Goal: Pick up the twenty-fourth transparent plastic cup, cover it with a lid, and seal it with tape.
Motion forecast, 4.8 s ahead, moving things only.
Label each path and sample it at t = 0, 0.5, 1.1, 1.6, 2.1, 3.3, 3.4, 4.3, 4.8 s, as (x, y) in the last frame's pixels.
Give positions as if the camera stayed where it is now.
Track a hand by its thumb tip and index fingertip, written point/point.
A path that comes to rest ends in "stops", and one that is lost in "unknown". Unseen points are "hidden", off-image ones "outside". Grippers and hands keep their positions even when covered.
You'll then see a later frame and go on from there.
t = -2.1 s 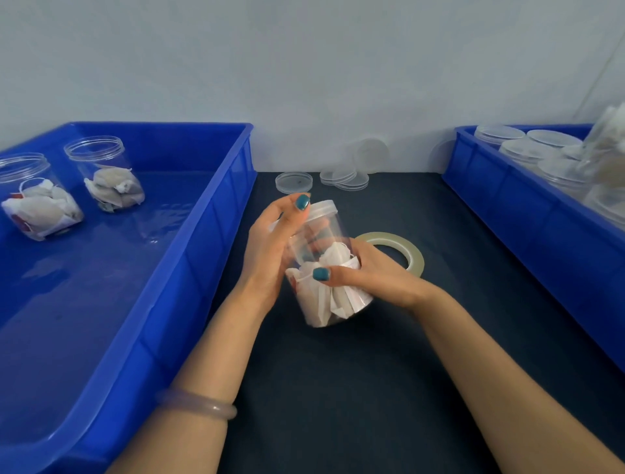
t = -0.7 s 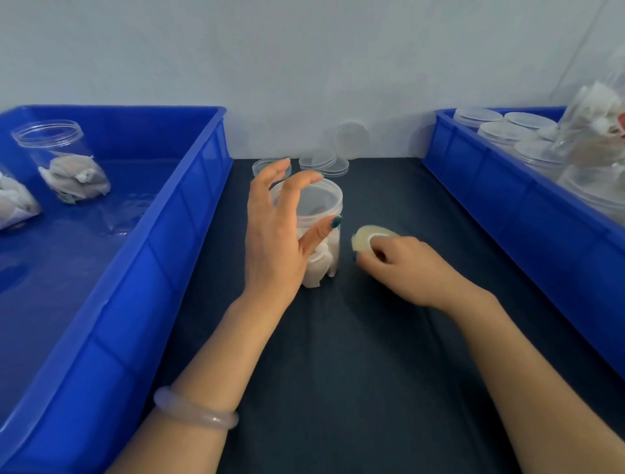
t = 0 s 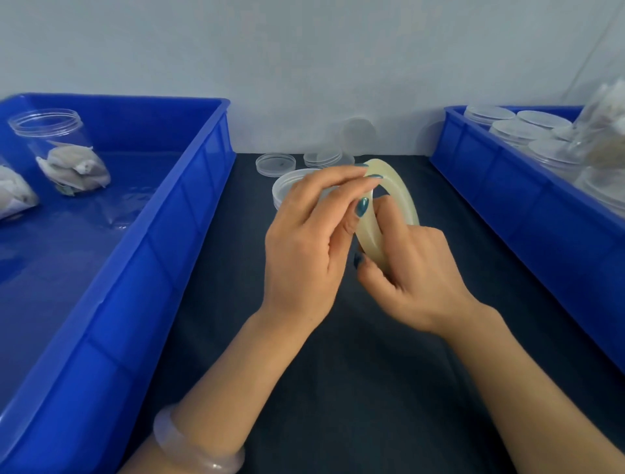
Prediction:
clear plastic jar of tea bags with lid: (296, 200) (296, 200) (296, 200) (296, 200) (296, 200) (317, 228) (316, 229) (319, 230) (328, 251)
roll of clear tape: (387, 210) (378, 212) (392, 205) (411, 187) (424, 188) (396, 199) (394, 198) (379, 199) (391, 203)
left hand: (348, 197)/(359, 172) (338, 193)/(344, 180) (350, 196)/(345, 184) (328, 191)/(319, 205) (293, 234)/(282, 238) (328, 230)/(294, 177) (321, 230)/(296, 177) (346, 214)/(302, 180) (349, 227)/(324, 191)
right hand: (360, 257)/(366, 241) (352, 252)/(362, 240) (358, 230)/(371, 221) (369, 211)/(411, 226) (375, 210)/(427, 225) (368, 196)/(396, 217) (368, 196)/(395, 219) (379, 204)/(385, 226) (375, 212)/(379, 218)

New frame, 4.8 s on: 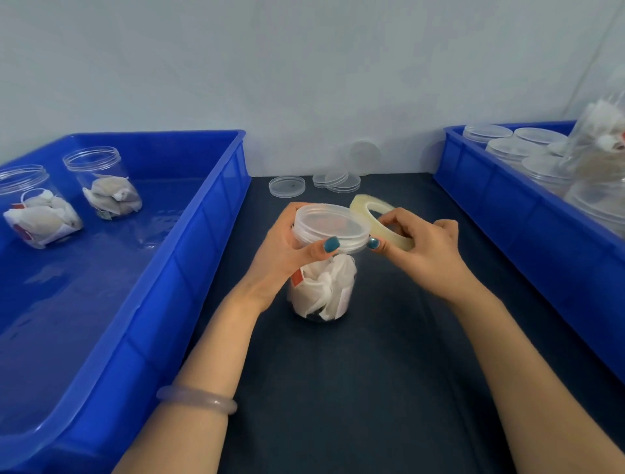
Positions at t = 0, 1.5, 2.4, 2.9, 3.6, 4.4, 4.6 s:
clear plastic jar of tea bags with lid: (326, 264) (337, 262) (340, 266) (331, 269) (328, 269) (330, 253) (325, 254)
roll of clear tape: (383, 221) (397, 236) (412, 236) (398, 241) (404, 232) (390, 232) (377, 228)
left hand: (343, 243)/(325, 211) (325, 217)/(313, 196) (357, 265)/(336, 213) (364, 253)/(334, 216) (333, 226)/(333, 224) (362, 241)/(318, 196) (355, 240)/(311, 196)
right hand: (369, 229)/(377, 234) (373, 233)/(391, 241) (386, 223)/(393, 247) (368, 243)/(385, 249) (384, 221)/(398, 248) (365, 231)/(383, 241) (387, 223)/(377, 239)

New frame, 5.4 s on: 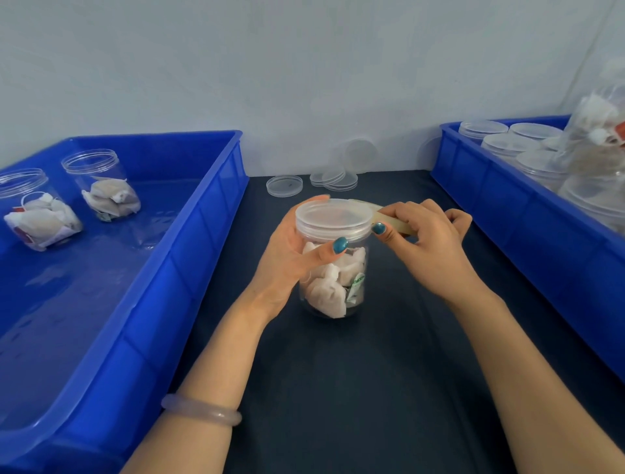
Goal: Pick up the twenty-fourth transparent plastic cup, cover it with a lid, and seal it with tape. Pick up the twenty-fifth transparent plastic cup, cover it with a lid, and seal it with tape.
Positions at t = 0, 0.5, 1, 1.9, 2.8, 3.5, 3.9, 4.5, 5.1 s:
clear plastic jar of tea bags with lid: (333, 260) (326, 258) (327, 261) (328, 270) (335, 268) outside outside hidden hidden
roll of clear tape: (387, 219) (377, 222) (377, 218) (380, 234) (379, 246) stops
clear plastic jar of red-tagged tea bags: (35, 210) (35, 210) (35, 210) (35, 210) (35, 210) (35, 210) (35, 210) (35, 210) (24, 201)
left hand: (354, 254)/(330, 206) (368, 253)/(328, 195) (363, 233)/(334, 202) (360, 255)/(357, 219) (370, 242)/(364, 223) (317, 215)/(319, 202) (324, 227)/(332, 220) (245, 381)/(260, 334) (53, 227)/(23, 180)
right hand: (379, 218)/(374, 222) (360, 231)/(371, 231) (370, 224)/(367, 224) (372, 239)/(376, 250) (310, 286)/(325, 228) outside (608, 157)/outside (262, 313)/(229, 313) (38, 264)/(40, 237)

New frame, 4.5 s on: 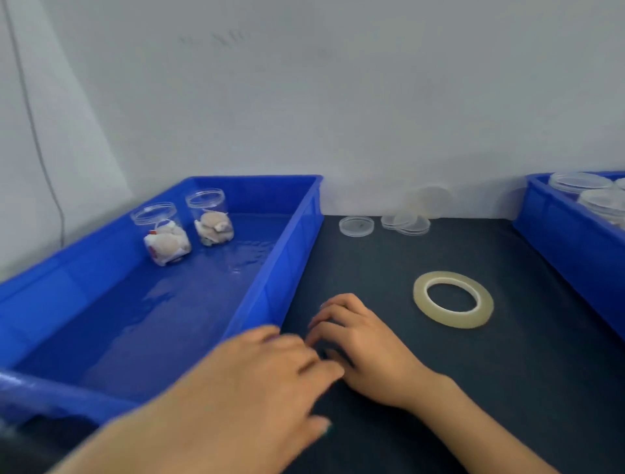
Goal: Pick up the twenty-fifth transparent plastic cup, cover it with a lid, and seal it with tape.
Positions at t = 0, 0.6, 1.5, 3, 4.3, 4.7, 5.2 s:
clear plastic jar of red-tagged tea bags: (163, 235) (162, 228) (280, 202) (393, 290) (396, 298) (404, 301) (420, 318)
clear round plastic lid: (356, 226) (356, 226) (356, 226) (366, 245) (406, 258) (410, 260) (396, 271)
left hand: (331, 411)/(342, 370) (176, 249)/(164, 213) (289, 197)/(296, 196) (373, 250)/(365, 254) (436, 269)/(442, 247) (434, 262)/(423, 240) (407, 265)/(435, 256)
right hand: (336, 349)/(308, 344) (174, 280)/(176, 259) (253, 230)/(316, 168) (369, 322)/(388, 268) (376, 315)/(397, 272) (376, 316)/(395, 266) (416, 311)/(385, 306)

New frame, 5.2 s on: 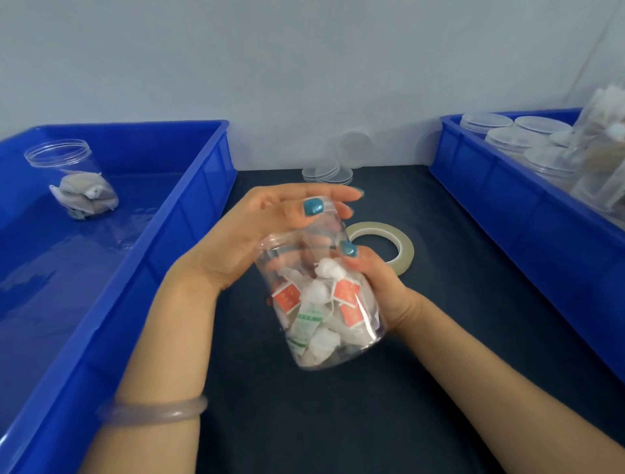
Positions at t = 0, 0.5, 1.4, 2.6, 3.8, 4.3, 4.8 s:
roll of clear tape: (379, 248) (371, 252) (369, 188) (368, 185) (398, 204) (387, 204) (379, 209)
clear plastic jar of red-tagged tea bags: (320, 291) (306, 264) (326, 269) (326, 269) (326, 269) (326, 269) (312, 261)
clear round plastic lid: (298, 225) (292, 211) (328, 218) (328, 218) (328, 218) (328, 218) (305, 222)
left hand: (317, 216)/(351, 203) (326, 216)/(333, 202) (360, 194)/(345, 149) (329, 167)/(306, 163) (260, 266)/(219, 278) (271, 243)/(246, 242) (253, 217)/(268, 208)
right hand: (329, 273)/(296, 270) (351, 263)/(351, 242) (380, 203)/(360, 199) (363, 198)/(362, 188) (370, 222)/(404, 237) (364, 218)/(396, 236) (362, 216)/(387, 235)

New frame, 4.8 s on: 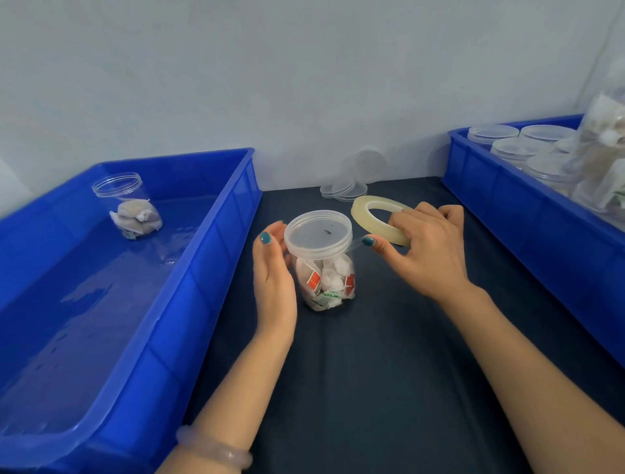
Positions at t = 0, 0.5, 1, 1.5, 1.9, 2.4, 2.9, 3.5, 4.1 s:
roll of clear tape: (385, 220) (387, 232) (386, 222) (389, 228) (375, 230) (391, 211) (382, 214) (378, 214) (377, 214)
clear plastic jar of red-tagged tea bags: (322, 262) (326, 260) (323, 276) (322, 267) (323, 260) (328, 268) (338, 271) (332, 275) (328, 269)
clear round plastic lid: (318, 233) (321, 228) (321, 228) (325, 222) (318, 229) (325, 233) (332, 237) (343, 236) (335, 233)
left hand: (275, 230)/(288, 222) (353, 246)/(312, 212) (329, 247)/(340, 226) (318, 231)/(318, 203) (352, 252)/(309, 212) (347, 262)/(320, 212) (343, 268)/(333, 222) (383, 258)/(335, 216) (374, 245)/(338, 193)
right hand: (369, 226)/(395, 242) (375, 223)/(400, 241) (373, 217)/(397, 233) (363, 225)/(379, 238) (352, 233)/(376, 242) (378, 221)/(403, 231) (367, 228)/(385, 229) (370, 233)/(379, 238) (370, 232)/(375, 234)

